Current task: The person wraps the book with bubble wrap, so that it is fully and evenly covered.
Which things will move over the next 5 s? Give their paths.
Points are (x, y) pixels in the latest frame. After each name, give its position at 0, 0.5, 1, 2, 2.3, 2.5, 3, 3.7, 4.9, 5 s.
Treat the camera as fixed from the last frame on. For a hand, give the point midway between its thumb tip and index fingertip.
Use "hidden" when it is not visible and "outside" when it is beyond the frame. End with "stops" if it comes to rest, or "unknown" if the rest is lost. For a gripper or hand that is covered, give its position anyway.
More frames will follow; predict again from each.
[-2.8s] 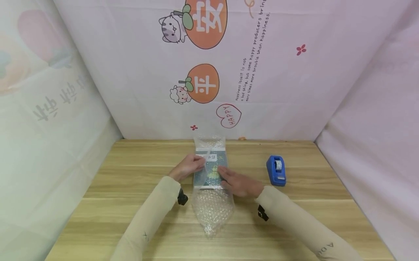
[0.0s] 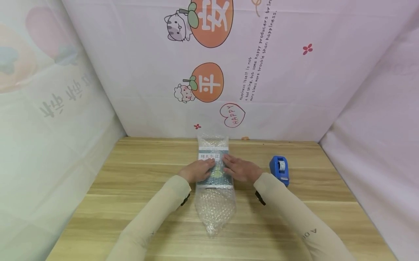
clear bubble wrap sheet: (215, 185) (214, 185) (215, 185) (215, 184) (215, 184) (215, 184) (215, 183) (215, 176) (214, 165) (214, 166)
left hand: (217, 168) (217, 168) (216, 172) (215, 211) (217, 220) (219, 222) (218, 223) (218, 202) (215, 157) (215, 156)

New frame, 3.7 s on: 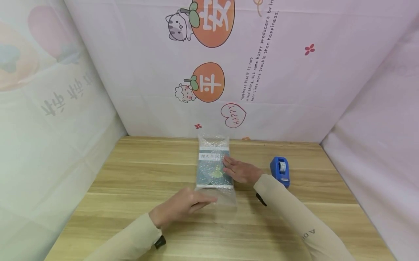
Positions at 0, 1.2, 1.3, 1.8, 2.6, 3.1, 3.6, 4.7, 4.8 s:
clear bubble wrap sheet: (215, 176) (215, 166) stops
left hand: (217, 203) (215, 158) (215, 157) (215, 156) (216, 157) (216, 156) (213, 164) (216, 188) (216, 188)

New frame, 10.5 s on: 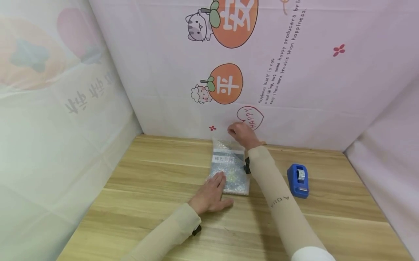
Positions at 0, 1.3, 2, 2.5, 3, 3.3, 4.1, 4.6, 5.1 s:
right hand: (233, 132) (237, 164) (237, 170) (237, 171) (237, 173) (235, 178) (236, 181) (241, 179) (241, 179)

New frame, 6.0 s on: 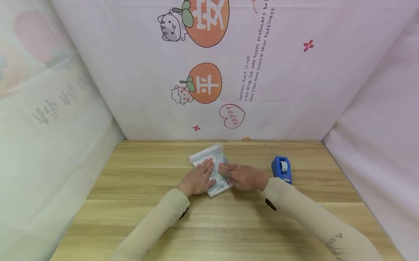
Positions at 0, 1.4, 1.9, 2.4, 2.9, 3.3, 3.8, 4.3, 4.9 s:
right hand: (227, 174) (291, 171) (295, 174) (293, 178) stops

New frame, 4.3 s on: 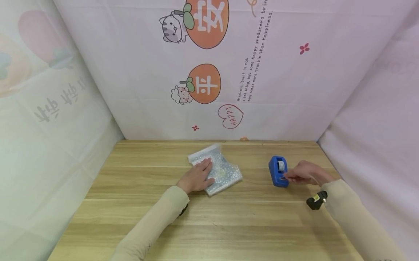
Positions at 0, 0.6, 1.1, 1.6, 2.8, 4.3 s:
strip of clear tape: (283, 175) (283, 174) (283, 177) (284, 181) (284, 188) (257, 176)
right hand: (289, 179) (289, 179) (289, 181) (293, 185) (290, 190) (265, 182)

